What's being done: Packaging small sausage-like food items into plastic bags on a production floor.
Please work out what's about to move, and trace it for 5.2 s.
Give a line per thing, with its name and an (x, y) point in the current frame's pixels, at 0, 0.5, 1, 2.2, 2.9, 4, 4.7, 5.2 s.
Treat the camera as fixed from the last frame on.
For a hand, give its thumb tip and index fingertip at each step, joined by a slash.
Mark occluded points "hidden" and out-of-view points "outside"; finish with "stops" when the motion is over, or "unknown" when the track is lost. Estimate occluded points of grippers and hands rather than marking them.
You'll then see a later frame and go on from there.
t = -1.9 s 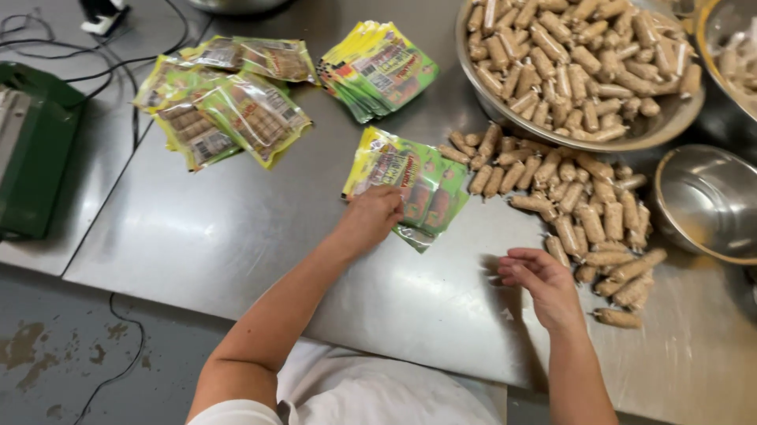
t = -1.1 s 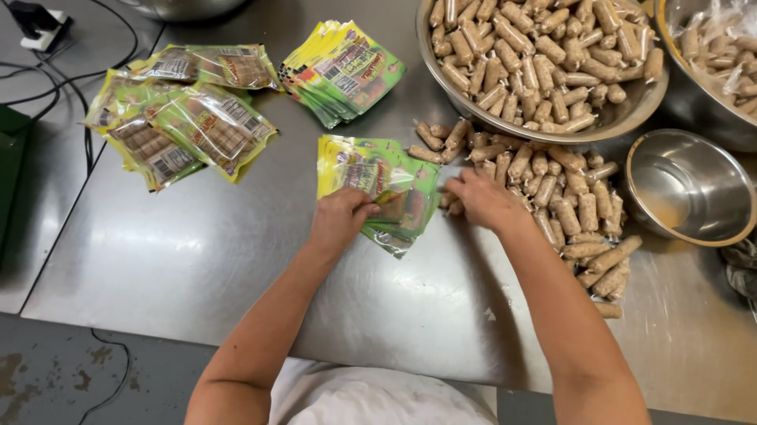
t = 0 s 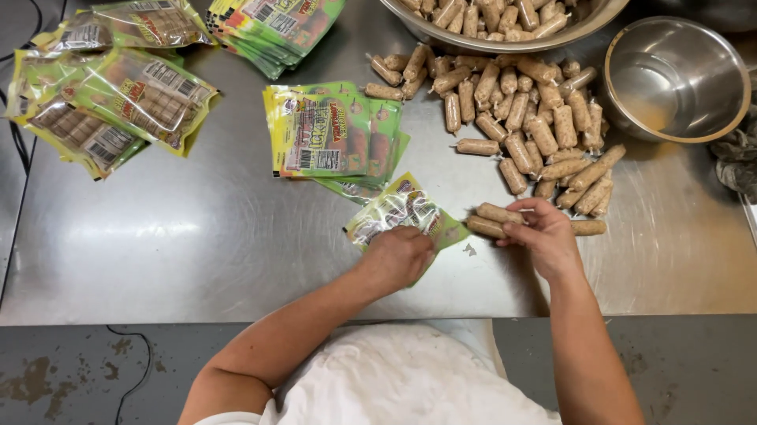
green and yellow plastic bag: (405, 222) (415, 224) (412, 224) (411, 231) (436, 247) (426, 218) (415, 234) (414, 238)
pair of small sausages: (492, 221) (500, 224) (486, 185) (486, 185) (486, 185) (473, 181) (485, 200) (474, 203)
left hand: (431, 253)/(428, 250) (452, 267)/(442, 255) (450, 260)/(441, 252) (458, 267)/(461, 255) (428, 203)/(418, 211) (384, 210)/(379, 231) (430, 191)/(434, 188) (445, 199)/(442, 199)
right hand: (505, 228)/(511, 208) (511, 231)/(524, 212) (545, 165)/(546, 160) (468, 252)/(454, 242) (429, 265)/(423, 236) (484, 192)/(477, 176) (493, 201)/(492, 181) (479, 204)/(476, 179)

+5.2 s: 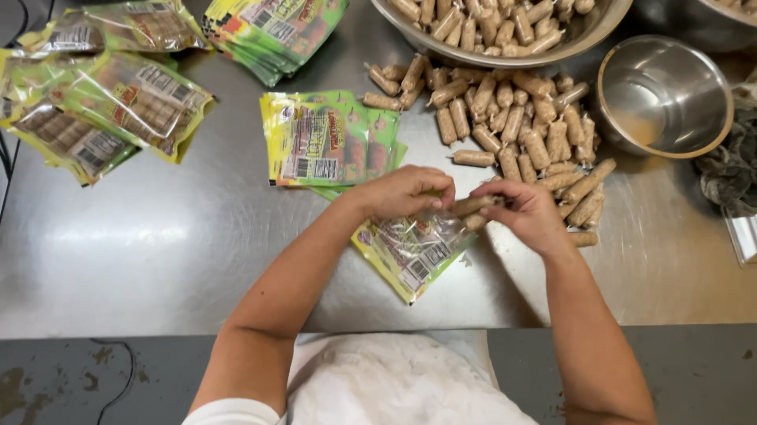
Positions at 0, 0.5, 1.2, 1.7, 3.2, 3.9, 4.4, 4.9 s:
green and yellow plastic bag: (414, 248) (412, 252) (412, 250) (412, 251) (405, 258) (408, 260) (407, 257) (398, 261)
pair of small sausages: (473, 213) (476, 219) (446, 250) (403, 250) hidden hidden hidden hidden
pair of small sausages: hidden hidden (508, 180) (508, 180) (487, 233) (418, 241) hidden hidden
small sausage: (473, 158) (473, 158) (473, 158) (473, 158) (473, 158) (473, 158) (449, 163) (399, 224)
left hand: (445, 209)/(442, 209) (445, 218)/(445, 217) (403, 214)/(401, 204) (398, 216)/(395, 214) (381, 225)/(380, 223) (395, 228)/(386, 226) (386, 230)/(376, 230) (367, 223)/(362, 224)
right hand: (477, 214)/(475, 190) (482, 220)/(483, 195) (458, 254)/(454, 230) (442, 257)/(431, 254) (496, 251)/(501, 235) (433, 251)/(444, 201) (462, 176)/(455, 160) (405, 227)/(405, 211)

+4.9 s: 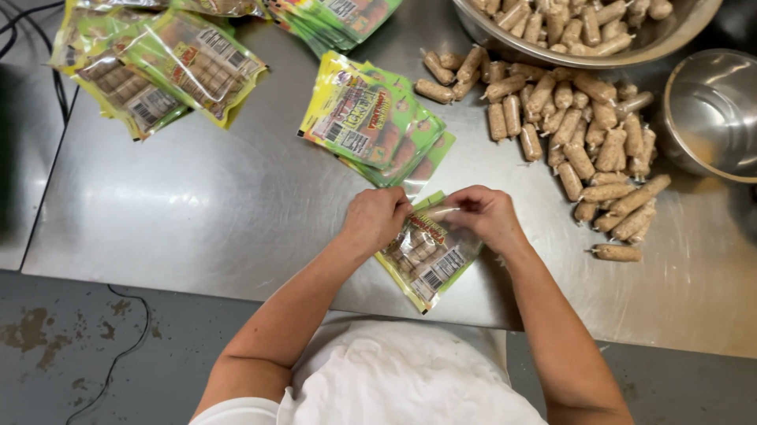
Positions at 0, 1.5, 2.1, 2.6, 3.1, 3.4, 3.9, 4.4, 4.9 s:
green and yellow plastic bag: (428, 251) (184, 97) stops
green and yellow plastic bag: (354, 110) (352, 107) (376, 118) (436, 228) (438, 228) (439, 229) (445, 229) (448, 231) (446, 245)
pair of small sausages: (504, 119) (504, 119) (488, 155) (513, 213) (551, 232) (534, 235) (502, 255) hidden hidden
left hand: (407, 209)/(402, 210) (362, 174)/(366, 144) (391, 153)/(384, 152) (470, 277)/(462, 258) (468, 258)/(461, 258) (459, 256)/(450, 254) (465, 257)/(462, 253) (493, 279)/(487, 281) (451, 205)/(447, 201)
right hand: (445, 218)/(447, 202) (490, 168)/(492, 158) (483, 169)/(479, 150) (521, 218)/(521, 202) (544, 238)/(547, 219) (541, 252)/(528, 218) (507, 260)/(513, 238) (464, 272)/(460, 252) (455, 269)/(460, 258)

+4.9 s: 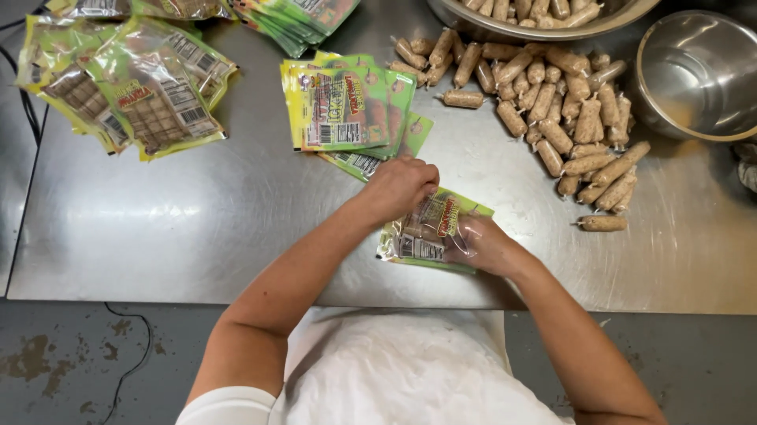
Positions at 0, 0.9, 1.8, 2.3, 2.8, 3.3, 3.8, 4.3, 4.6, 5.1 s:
green and yellow plastic bag: (433, 230) (422, 229) (425, 229) (422, 231) (423, 235) (416, 233) (393, 209) (89, 181) (96, 178) (96, 178)
pair of small sausages: (552, 148) (504, 181) (449, 207) hidden hidden hidden hidden hidden hidden hidden
small sausage: (511, 119) (511, 119) (511, 119) (506, 114) (457, 209) (429, 202) hidden hidden hidden hidden
left hand: (434, 191)/(430, 187) (404, 185)/(401, 185) (414, 190)/(410, 190) (406, 196)/(399, 196) (409, 217)/(397, 207) (403, 194)/(397, 193) (356, 193)/(358, 191) (137, 151)/(104, 132) (346, 166)/(347, 153) (353, 145)/(355, 138)
right hand: (443, 254)/(447, 242) (499, 208)/(512, 184) (480, 191)/(474, 174) (499, 137)/(502, 116) (468, 219)/(469, 202) (422, 210)/(425, 165) (482, 183)/(486, 142) (527, 209)/(525, 201) (520, 209)/(517, 201) (400, 73)/(393, 50)

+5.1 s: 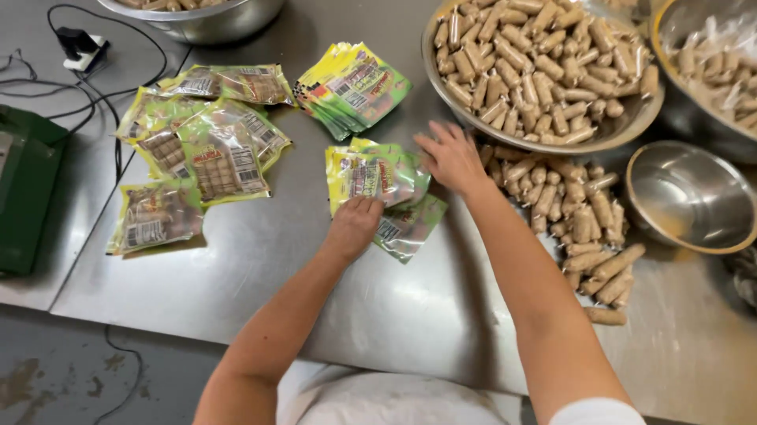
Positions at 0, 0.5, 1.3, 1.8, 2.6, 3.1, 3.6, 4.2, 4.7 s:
green and yellow plastic bag: (378, 177) (379, 176) (437, 259) (438, 257) (439, 252) (454, 279) (467, 317) (465, 289) (456, 306)
green and yellow plastic bags: hidden (393, 163) (422, 223) stops
left hand: (376, 213)/(378, 207) (375, 202)/(375, 199) (463, 290)/(456, 277) (459, 283)/(447, 282) (458, 276)/(449, 273) (492, 323)/(484, 318) (465, 292)/(467, 289) (445, 251)/(456, 252) (449, 276)/(466, 264)
right hand: (423, 159)/(419, 141) (473, 208)/(479, 189) (493, 253)/(488, 245) (600, 192)/(605, 190) (514, 267)/(509, 260) (497, 278)/(473, 279) (429, 349)/(439, 310) (452, 345)/(466, 339) (535, 244)/(528, 223)

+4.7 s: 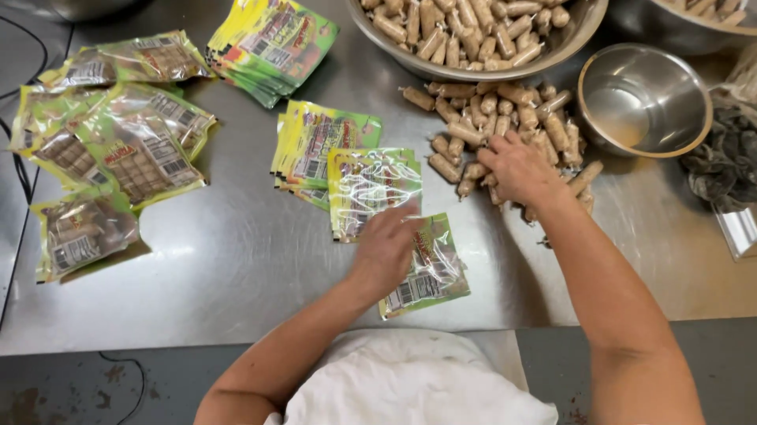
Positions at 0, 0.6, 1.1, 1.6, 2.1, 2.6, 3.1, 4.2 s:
green and yellow plastic bag: (423, 267) (419, 273) (417, 272) (411, 274) (418, 282) (408, 284) (407, 273) (407, 273)
pair of small sausages: (494, 177) (492, 242) (486, 248) (477, 253) (441, 278) hidden hidden hidden
pair of small sausages: hidden (482, 182) (482, 182) (482, 182) (482, 182) (482, 182) (474, 177) (468, 262)
left hand: (411, 238)/(426, 222) (448, 261)/(454, 244) (454, 254)/(450, 248) (447, 257)/(447, 251) (438, 253)/(431, 232) (430, 248)/(423, 243) (399, 232)/(390, 228) (394, 231)/(391, 231)
right hand: (499, 186)/(489, 165) (500, 239)/(498, 227) (500, 251)/(500, 232) (491, 258)/(492, 237) (457, 283)/(440, 262) (412, 310)/(418, 304) (466, 186)/(494, 171) (466, 266)/(461, 245)

